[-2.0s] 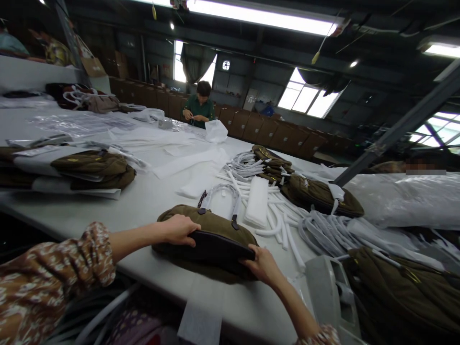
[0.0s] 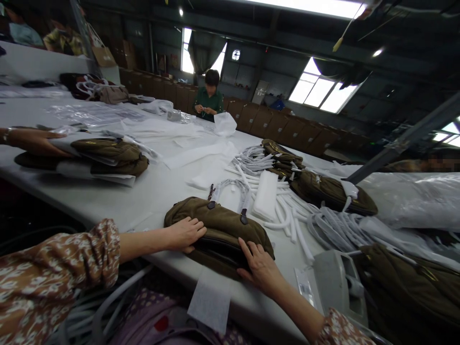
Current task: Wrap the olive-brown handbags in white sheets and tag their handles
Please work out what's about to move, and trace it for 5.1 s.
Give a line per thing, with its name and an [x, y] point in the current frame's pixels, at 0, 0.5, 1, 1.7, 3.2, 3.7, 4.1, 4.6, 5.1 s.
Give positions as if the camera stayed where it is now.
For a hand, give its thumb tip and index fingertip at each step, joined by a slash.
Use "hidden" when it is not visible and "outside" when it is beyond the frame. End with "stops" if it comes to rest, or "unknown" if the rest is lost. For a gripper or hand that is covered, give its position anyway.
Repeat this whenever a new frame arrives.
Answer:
left hand: [193, 248]/[205, 233] [195, 248]/[219, 234] [204, 235]/[220, 233] [199, 248]/[223, 250] [214, 293]/[221, 281] unknown
right hand: [241, 266]/[239, 239] [242, 264]/[238, 246] [230, 282]/[222, 269] [265, 266]/[267, 261] [235, 255]/[227, 243] [237, 248]/[229, 239] [238, 252]/[230, 242] [236, 256]/[228, 245] [235, 254]/[229, 244]

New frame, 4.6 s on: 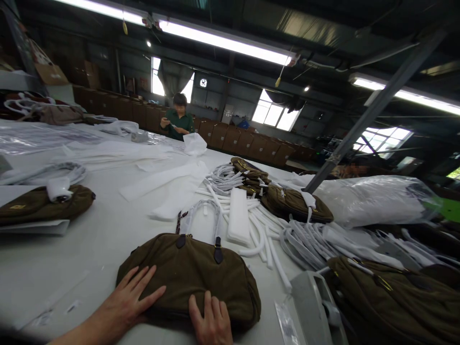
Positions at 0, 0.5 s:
left hand: [140, 302]/[163, 287] outside

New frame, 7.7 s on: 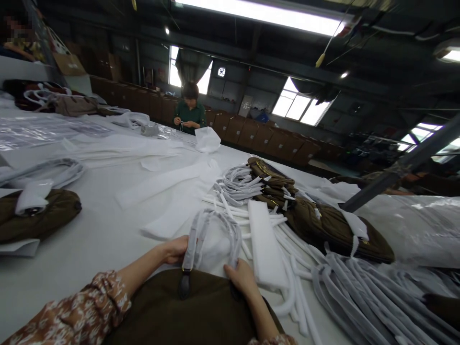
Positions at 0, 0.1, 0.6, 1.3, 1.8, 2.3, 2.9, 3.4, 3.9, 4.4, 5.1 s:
olive-brown handbag: [193, 311] [196, 306] [197, 306] outside outside outside outside outside outside [178, 338] outside
left hand: [201, 245]/[201, 248] [206, 259]/[203, 253] [167, 251]/[166, 246] outside/[97, 334] outside outside outside outside outside [126, 337]/[136, 340] outside

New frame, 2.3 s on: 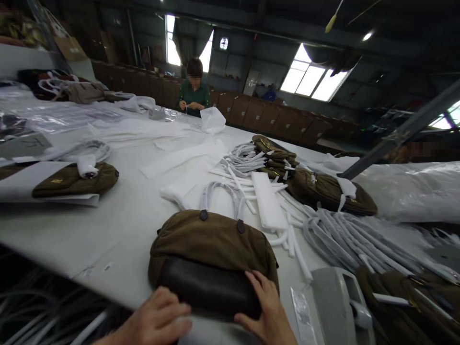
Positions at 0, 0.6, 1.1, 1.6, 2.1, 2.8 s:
olive-brown handbag: [213, 264] [212, 260] [211, 257] [216, 247] [208, 242] [209, 250]
left hand: [179, 324]/[192, 299] [179, 281]/[192, 254] [188, 255]/[182, 252] [181, 239]/[182, 241] [174, 245]/[181, 248] [172, 264]/[196, 250]
right hand: [241, 313]/[244, 272] [245, 315]/[244, 258] [237, 310]/[237, 255] [251, 261]/[257, 264] [246, 265]/[242, 272] [236, 290]/[231, 273]

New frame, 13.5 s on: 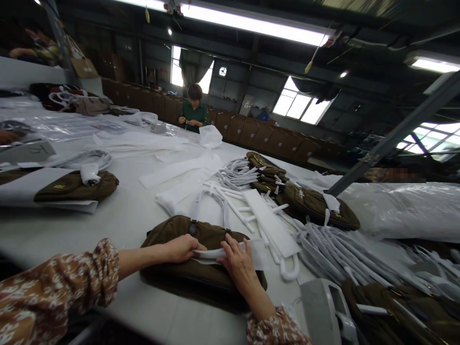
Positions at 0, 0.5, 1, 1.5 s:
white wrapping sheet: [219, 254] [207, 253] [212, 250] [209, 249]
left hand: [195, 254]/[209, 255] [197, 252]/[199, 253] [201, 252]/[214, 249] [203, 249]/[212, 248]
right hand: [221, 255]/[222, 245] [222, 255]/[221, 255] [223, 255]/[224, 244] [222, 256]/[218, 237]

